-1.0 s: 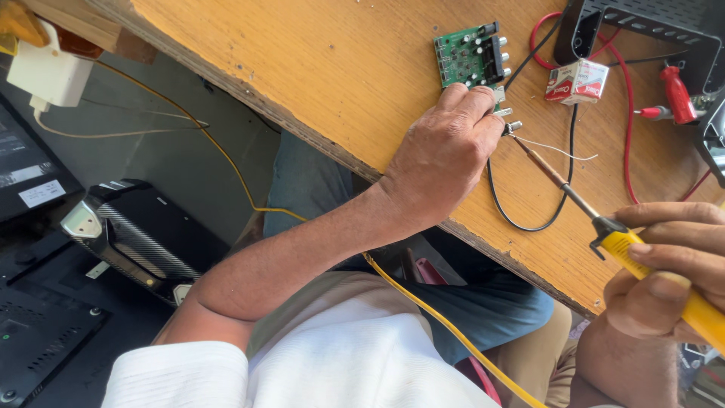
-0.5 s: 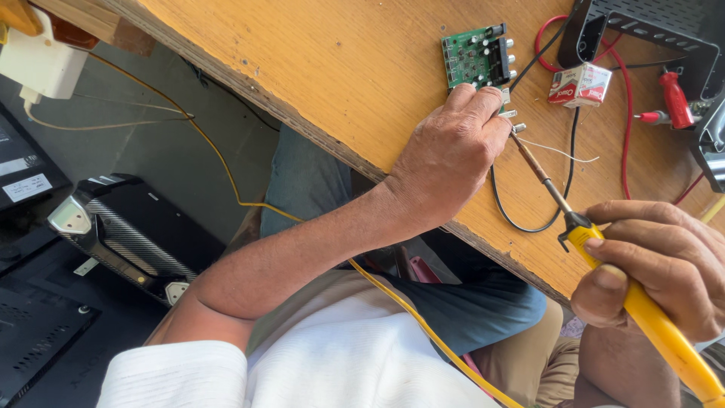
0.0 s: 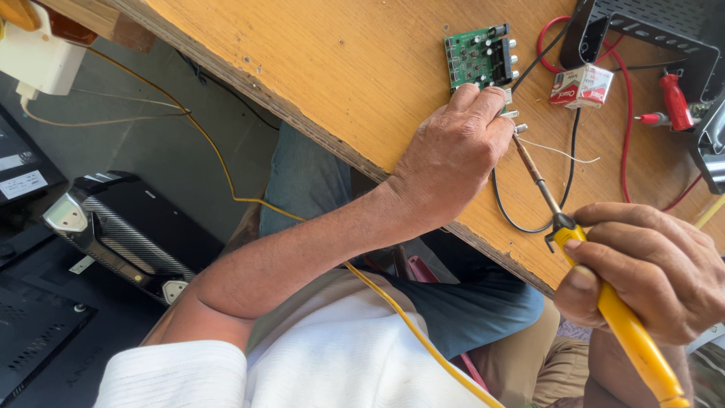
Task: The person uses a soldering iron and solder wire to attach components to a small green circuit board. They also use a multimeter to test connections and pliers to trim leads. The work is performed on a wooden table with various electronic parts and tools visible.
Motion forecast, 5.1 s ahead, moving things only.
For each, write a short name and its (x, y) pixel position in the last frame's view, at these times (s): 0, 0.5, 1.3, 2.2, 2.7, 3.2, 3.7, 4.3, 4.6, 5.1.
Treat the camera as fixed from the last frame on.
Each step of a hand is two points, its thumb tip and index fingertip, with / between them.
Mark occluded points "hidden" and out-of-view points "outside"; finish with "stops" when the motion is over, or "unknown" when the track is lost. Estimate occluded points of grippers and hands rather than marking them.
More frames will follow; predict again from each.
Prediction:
yellow soldering iron: (574, 247) (543, 251) (540, 250) (651, 273) (676, 234) (638, 245) (635, 237) (583, 133) (674, 115) outside
small green circuit board with metal connectors: (506, 116) (506, 116) (506, 115) (505, 115) (524, 119) (532, 127) (529, 135) (513, 131) (552, 108) (602, 96)
left hand: (491, 142)/(497, 132) (489, 143)/(498, 130) (490, 143)/(499, 125) (491, 135)/(497, 123) (503, 138)/(510, 131) (521, 149)/(524, 135) (521, 157)/(524, 141) (514, 147)/(532, 114) (548, 131)/(568, 94) (587, 130)/(597, 76)
right hand: (572, 246)/(588, 235) (534, 251)/(540, 247) (527, 257)/(538, 251) (613, 296)/(645, 280) (646, 271)/(675, 256) (612, 259)/(633, 243) (592, 227)/(592, 224) (529, 155)/(552, 152) (571, 122)/(621, 129) (611, 110)/(681, 125)

